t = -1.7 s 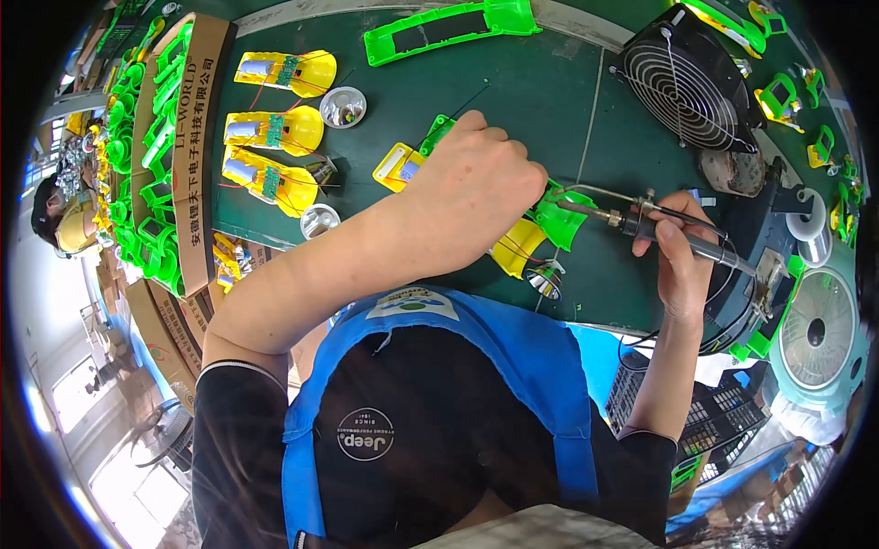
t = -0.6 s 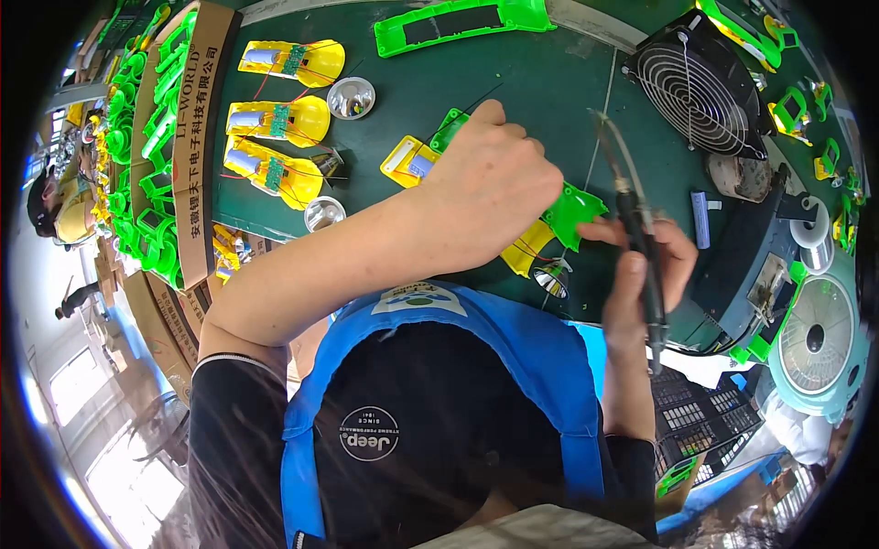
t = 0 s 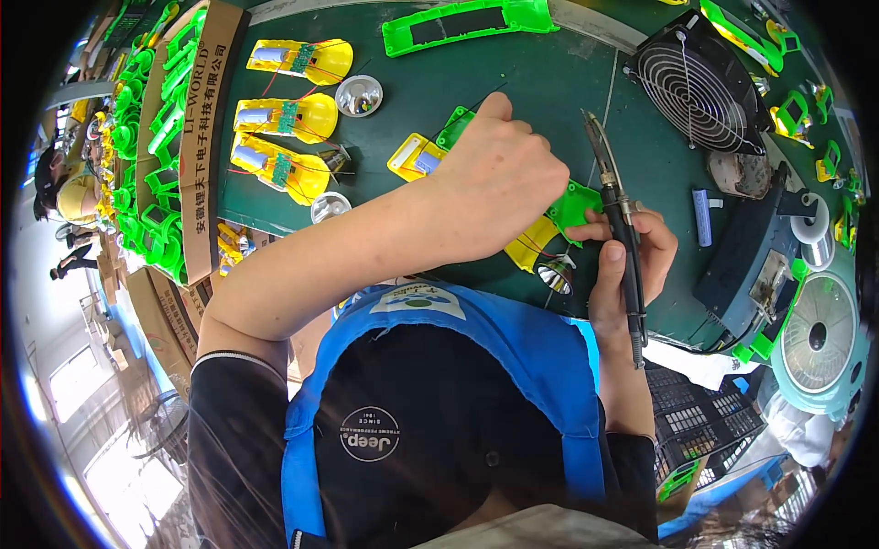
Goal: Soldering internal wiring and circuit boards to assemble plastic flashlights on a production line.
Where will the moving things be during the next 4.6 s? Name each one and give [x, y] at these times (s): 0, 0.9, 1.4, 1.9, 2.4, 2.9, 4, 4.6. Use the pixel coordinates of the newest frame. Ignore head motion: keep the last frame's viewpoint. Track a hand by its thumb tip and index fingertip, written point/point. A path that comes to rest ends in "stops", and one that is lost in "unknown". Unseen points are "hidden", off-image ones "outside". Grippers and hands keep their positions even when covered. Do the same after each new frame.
soldering iron: [621, 226] [646, 266] [655, 241] [610, 258] [602, 263] [641, 258] [682, 240] [567, 37]
yellow flashlight body with circuit board: [522, 242] [522, 242] [522, 242] [522, 242] [522, 242] [522, 242] outside outside
green flashlight cover with solar panel: [566, 203] [521, 180] [521, 180] [521, 180] [521, 180] [521, 180] outside outside
left hand: [516, 188]/[516, 188] [455, 84]/[445, 79] [470, 215]/[495, 203] [472, 224]/[474, 222] [473, 222]/[472, 220] [474, 224]/[471, 224] outside [260, 62]/[268, 47]
right hand: [607, 243]/[630, 213] [632, 309]/[662, 266] [679, 264]/[665, 231] [623, 253]/[620, 238] [609, 262]/[613, 242] [659, 267]/[651, 242] [703, 269]/[697, 246] [544, 40]/[564, 8]

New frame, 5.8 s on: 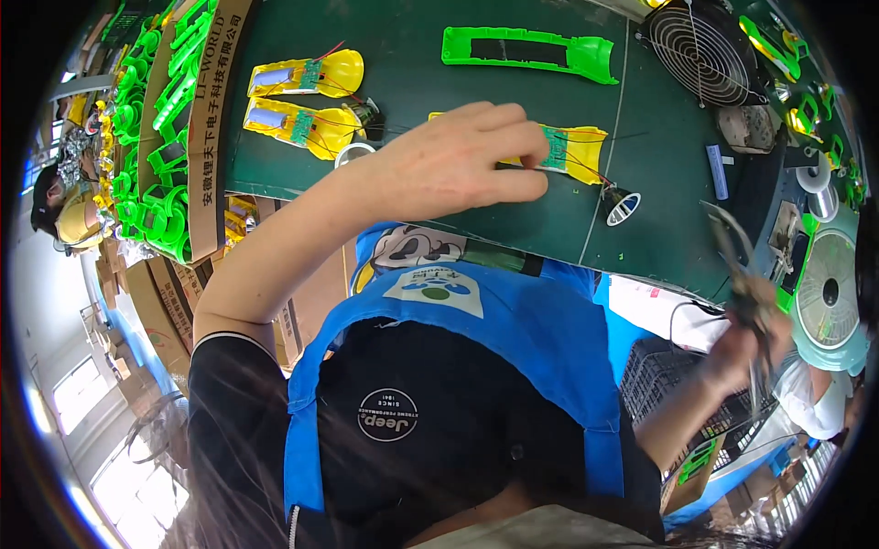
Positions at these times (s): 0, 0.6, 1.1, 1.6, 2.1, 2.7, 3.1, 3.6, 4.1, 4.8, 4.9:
soldering iron: [749, 302] [652, 223] [638, 218] [642, 220] [672, 214] [674, 82] [634, 65] [669, 153] [645, 165] [651, 167] [653, 166]
yellow flashlight body with circuit board: [543, 147] [549, 149] [558, 150] [558, 150] [558, 150] [559, 149] [464, 142] [501, 157] stops
green flashlight cover with solar panel: [526, 52] [526, 52] [526, 52] [526, 52] [526, 52] [526, 52] [531, 56] [569, 133] [578, 146] stops
left hand: [506, 183]/[534, 176] [530, 159]/[532, 145] [528, 155]/[534, 141] [531, 156]/[532, 143] [529, 154]/[533, 141] [525, 157]/[530, 140] [599, 169]/[601, 147] [503, 104]/[501, 100] [514, 111]/[514, 106] [507, 118]/[516, 108] [506, 117]/[515, 108]
right hand: [747, 325]/[759, 302] [668, 231]/[668, 220] [649, 222]/[653, 216] [650, 228]/[654, 219] [689, 221]/[684, 204] [668, 89]/[678, 66] [609, 64]/[621, 37] [673, 164]/[680, 147] [653, 149]/[648, 147] [662, 154]/[657, 150] [668, 154]/[662, 150]

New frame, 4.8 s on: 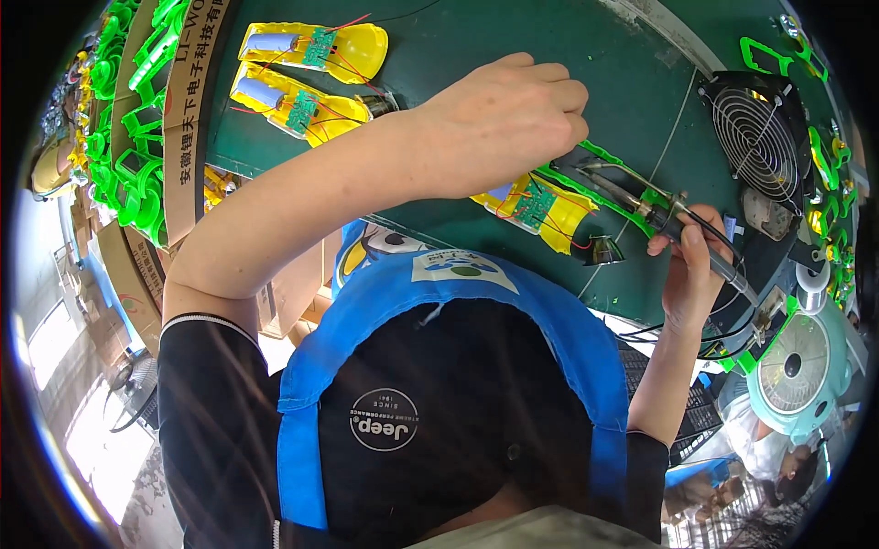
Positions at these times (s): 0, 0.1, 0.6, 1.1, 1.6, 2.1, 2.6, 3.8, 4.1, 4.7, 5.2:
soldering iron: [668, 225] [670, 225] [696, 227] [694, 239] [710, 231] [691, 208] [689, 245] [686, 239] [685, 236] [702, 260] [663, 240]
green flashlight cover with solar panel: [597, 178] [597, 178] [597, 178] [597, 178] [597, 178] [595, 187] [607, 195] [612, 201] stops
left hand: [536, 141]/[549, 135] [535, 141]/[549, 135] [535, 136]/[549, 133] [545, 137]/[541, 135] [564, 203]/[576, 197] [577, 189]/[593, 186] [578, 190]/[582, 184] stops
right hand: [683, 220]/[678, 208] [689, 223]/[682, 209] [716, 244]/[704, 219] [713, 261]/[706, 235] [722, 259]/[727, 230] [709, 245]/[704, 210] [704, 239]/[694, 224] [697, 233]/[692, 221] [691, 231]/[691, 219] [714, 274]/[717, 254] [656, 255]/[676, 235]

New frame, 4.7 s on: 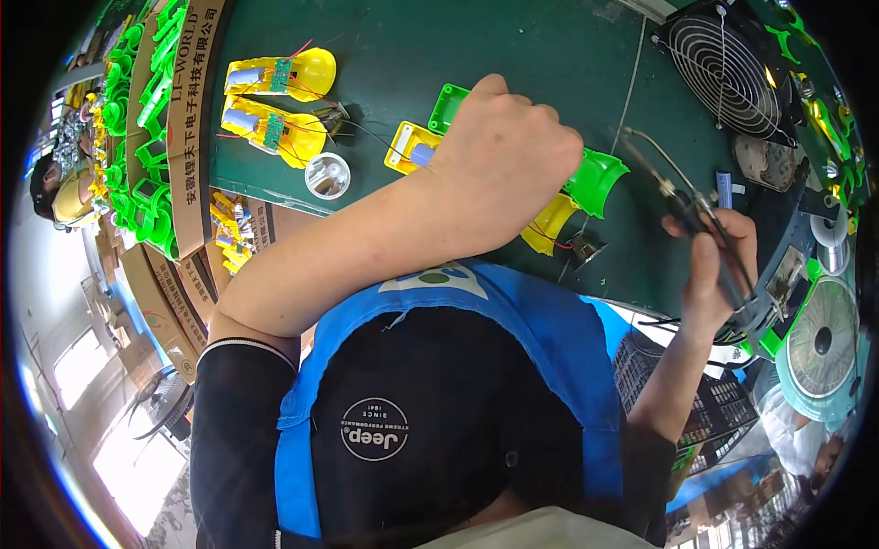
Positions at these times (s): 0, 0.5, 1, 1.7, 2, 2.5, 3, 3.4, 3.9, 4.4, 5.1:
soldering iron: [691, 222] [637, 204] [653, 208] [660, 276] [648, 240] [634, 243] [633, 246] [656, 245] [700, 241] [702, 236] [705, 175]
yellow flashlight body with circuit board: [541, 222] [541, 222] [541, 222] [541, 222] [541, 222] [541, 222] [541, 222] [541, 222] [477, 202] outside outside
green flashlight cover with solar panel: [582, 176] [581, 174] [550, 154] [532, 140] [532, 140] [532, 140] [532, 140] [532, 140] [551, 151] outside outside
left hand: [530, 159]/[532, 157] [535, 161]/[535, 156] [492, 150]/[482, 143] [475, 203]/[482, 201] [488, 194]/[486, 194] [491, 209]/[490, 205] [491, 205]/[494, 201] [494, 201]/[497, 197] [502, 138]/[504, 104] outside [124, 184]/[110, 149]
right hand: [705, 235]/[709, 215] [630, 221]/[652, 197] [650, 220]/[668, 195] [680, 287]/[673, 261] [667, 237]/[656, 221] [645, 233]/[639, 218] [635, 246]/[638, 227] [669, 251]/[662, 225] [719, 257]/[713, 223] [719, 252]/[704, 221] [719, 204]/[706, 177]

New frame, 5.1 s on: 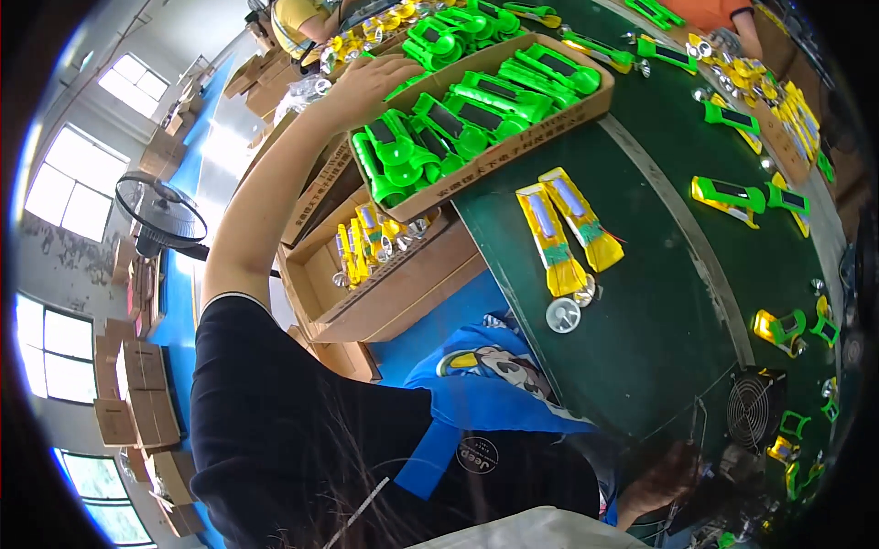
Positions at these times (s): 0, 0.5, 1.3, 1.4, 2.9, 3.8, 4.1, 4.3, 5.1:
soldering iron: [696, 453] [688, 439] [678, 473] [678, 479] [708, 442] [657, 479] [649, 470] [650, 463] [642, 460]
yellow flashlight body with circuit board: [549, 240] [549, 240] [549, 240] [549, 240] [601, 365] [645, 393] stops
bunch of green flashlight covers: [474, 121] [507, 112] [701, 311] [706, 311] [696, 317] stops
green flashlight cover with solar panel: hidden hidden [683, 327] [672, 356] stops
left hand: [397, 97]/[429, 69] [488, 115]/[517, 91] [683, 299]/[714, 292] [683, 302]/[715, 291] [575, 356]/[607, 346] [634, 386]/[637, 383] stops
right hand: [693, 472]/[695, 455] [695, 450]/[696, 438] [683, 490]/[687, 473] [682, 493]/[686, 476] [692, 459]/[715, 450] [663, 495]/[662, 482] [656, 477]/[658, 470] [657, 471]/[658, 466] [647, 462]/[650, 461]

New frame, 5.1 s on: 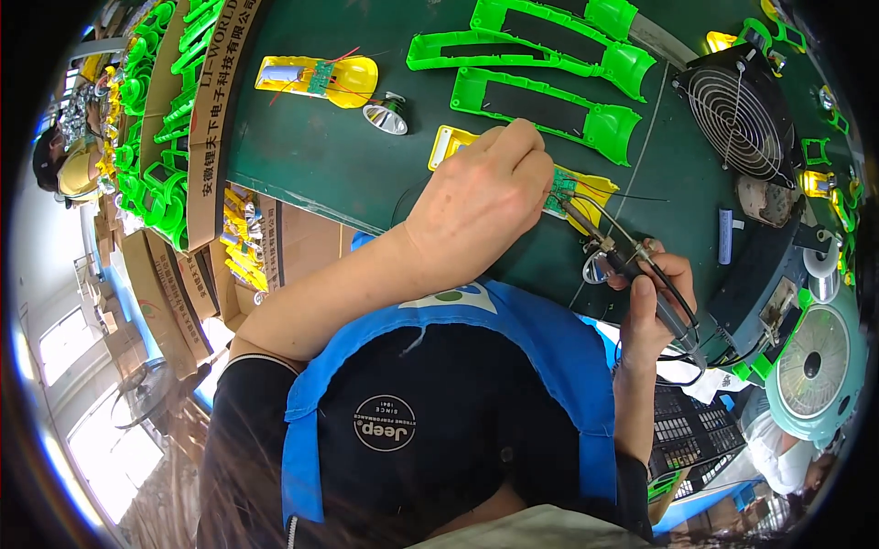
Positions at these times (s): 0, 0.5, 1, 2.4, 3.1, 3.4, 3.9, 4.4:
soldering iron: [632, 270] [650, 262] [676, 234] [626, 173] [640, 179] [662, 189] [673, 212] [684, 216]
yellow flashlight body with circuit board: [554, 189] [554, 189] [538, 196] [476, 180] stops
left hand: [533, 191]/[540, 182] [530, 188]/[536, 179] [516, 193]/[522, 181] [478, 125]/[484, 117] [479, 124]/[486, 117] [478, 122]/[481, 115] stops
right hand: [638, 273]/[646, 262] [667, 281]/[666, 261] [685, 273]/[699, 241] [630, 160]/[627, 155] [649, 173]/[646, 163] [683, 193]/[673, 180] [695, 220]/[682, 200] [709, 227]/[692, 207]

